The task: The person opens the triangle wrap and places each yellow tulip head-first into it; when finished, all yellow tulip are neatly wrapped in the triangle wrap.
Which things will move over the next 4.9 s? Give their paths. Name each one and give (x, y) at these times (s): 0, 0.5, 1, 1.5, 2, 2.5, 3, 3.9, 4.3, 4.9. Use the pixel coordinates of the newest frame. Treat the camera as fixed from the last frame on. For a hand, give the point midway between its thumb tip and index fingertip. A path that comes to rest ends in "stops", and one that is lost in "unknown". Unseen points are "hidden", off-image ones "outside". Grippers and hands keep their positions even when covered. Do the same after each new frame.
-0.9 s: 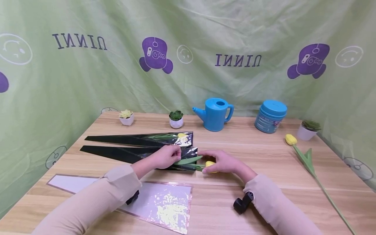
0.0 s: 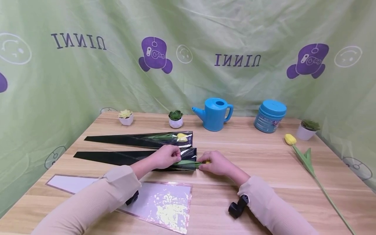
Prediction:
yellow tulip: (183, 163) (181, 161) (180, 161) (179, 161) (177, 163) (176, 162) (167, 160) (158, 159) (156, 159) (149, 156)
left hand: (179, 161) (178, 159) (178, 159) (178, 158) (176, 159) (176, 159) (175, 158) (171, 155) (171, 155) (172, 160)
right hand: (197, 166) (192, 164) (185, 163) (184, 162) (194, 162) (195, 162) (187, 158) (180, 156) (178, 155) (230, 155)

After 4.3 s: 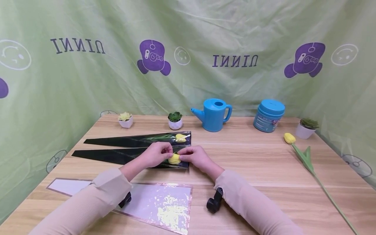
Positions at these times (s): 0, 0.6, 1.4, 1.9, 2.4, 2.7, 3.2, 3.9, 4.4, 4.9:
yellow tulip: (156, 160) (149, 157) stops
yellow tulip: (311, 169) (311, 169) (311, 169) (311, 169) (307, 163) (304, 160) (296, 134) (276, 138) (254, 144) (240, 151)
white triangle wrap with pink border: (139, 200) (139, 200) (139, 200) (137, 197) (137, 193) (137, 191) (137, 187) (137, 187) (135, 185) (133, 185)
left hand: (171, 156) (172, 161) (174, 197) (174, 203) (174, 200) (174, 198) (175, 194) (174, 193) (174, 191) (175, 188)
right hand: (178, 156) (229, 155) (314, 169) unknown

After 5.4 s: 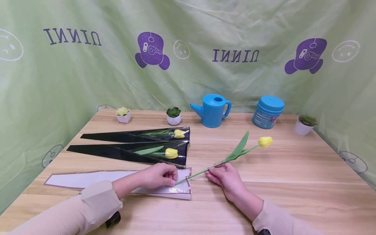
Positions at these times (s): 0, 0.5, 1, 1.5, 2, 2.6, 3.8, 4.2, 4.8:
yellow tulip: (231, 157) (227, 165) (224, 170) (223, 171) (223, 171) (223, 171) (203, 177) (198, 177) (187, 178)
right hand: (213, 168) (204, 177) (202, 181) (220, 166) (229, 167) (231, 169) (215, 177) (210, 178) (195, 179)

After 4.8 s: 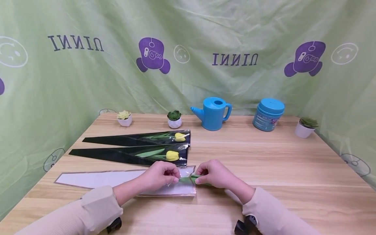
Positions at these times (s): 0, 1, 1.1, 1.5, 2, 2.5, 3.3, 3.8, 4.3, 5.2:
yellow tulip: (187, 180) (179, 186) (178, 186) (179, 186) (178, 185) (177, 183) (171, 186) (167, 186) (166, 186) (157, 185)
right hand: (196, 181) (192, 183) (195, 182) (204, 181) (205, 182) (203, 181) (192, 184) (196, 179) (205, 183) (197, 181)

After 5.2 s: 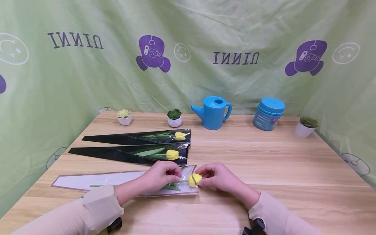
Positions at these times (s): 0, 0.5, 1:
yellow tulip: (157, 184) (152, 183) (140, 182)
right hand: (197, 180) (193, 180) (182, 180)

